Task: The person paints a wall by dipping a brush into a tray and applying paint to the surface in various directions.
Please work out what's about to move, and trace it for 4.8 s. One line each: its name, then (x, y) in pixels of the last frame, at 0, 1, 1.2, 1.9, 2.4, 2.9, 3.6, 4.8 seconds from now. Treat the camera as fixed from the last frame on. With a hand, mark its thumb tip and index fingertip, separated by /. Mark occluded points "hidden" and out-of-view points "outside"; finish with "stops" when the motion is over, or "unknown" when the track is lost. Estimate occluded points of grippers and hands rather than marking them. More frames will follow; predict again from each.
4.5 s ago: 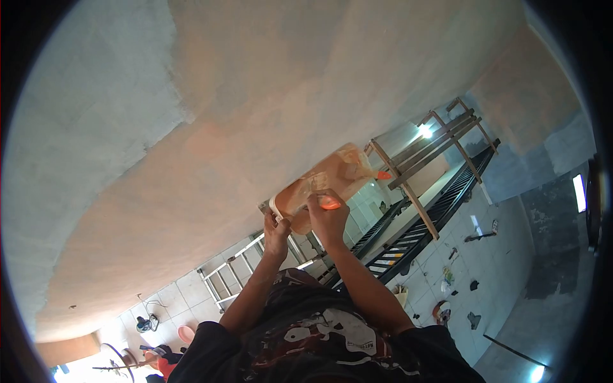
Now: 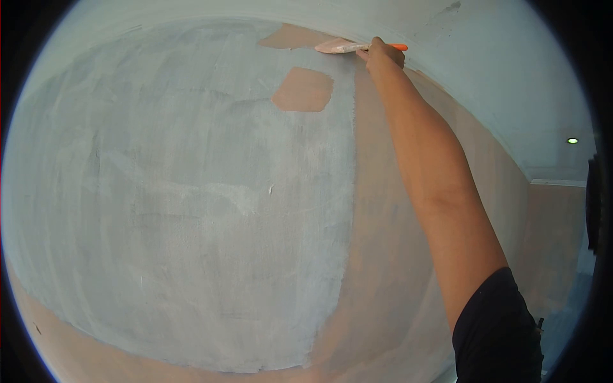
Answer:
wide orange-tipped paintbrush: hidden hidden (401, 308) outside outside stops

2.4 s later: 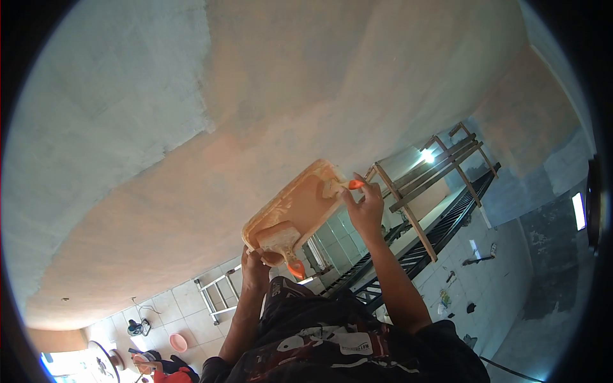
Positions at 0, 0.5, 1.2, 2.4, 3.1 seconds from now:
rectangular paint tray: (295, 209) (283, 203) (282, 203) (277, 196) (274, 194)
narrow orange-tipped paintbrush: (342, 187) (314, 187) (331, 183) (302, 195) (289, 188)
left hand: (257, 249)/(266, 234) (249, 249)/(255, 231) (244, 246)/(253, 231) (241, 251)/(247, 231) (241, 252)/(254, 235)
right hand: (346, 192)/(356, 176) (320, 186)/(321, 179) (347, 176)/(345, 175) (346, 197)/(328, 188) (321, 193)/(304, 181)

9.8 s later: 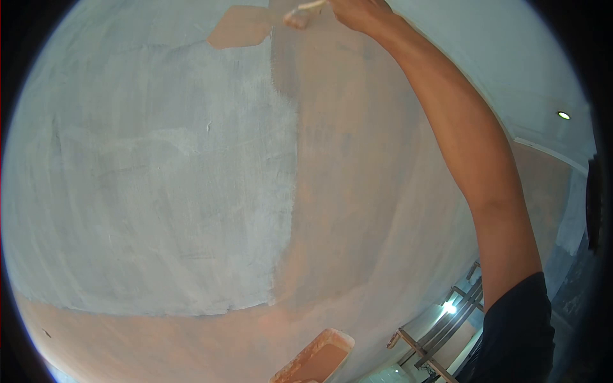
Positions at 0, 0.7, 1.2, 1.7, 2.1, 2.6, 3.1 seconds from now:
wide orange-tipped paintbrush: hidden outside outside outside outside (318, 382) (355, 361)
narrow orange-tipped paintbrush: hidden (334, 212) (360, 337) (356, 335) stops

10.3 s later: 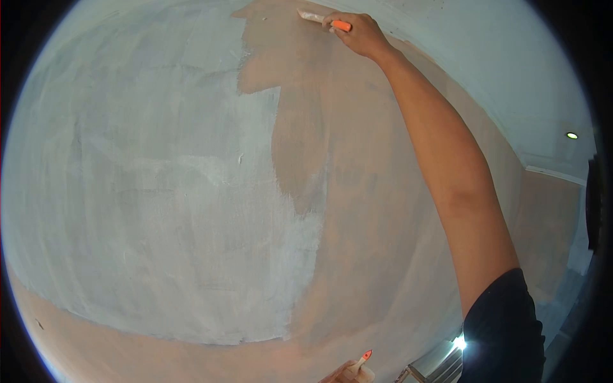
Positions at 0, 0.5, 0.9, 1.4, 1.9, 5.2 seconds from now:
wide orange-tipped paintbrush: hidden hidden hidden (301, 70) (274, 107) hidden

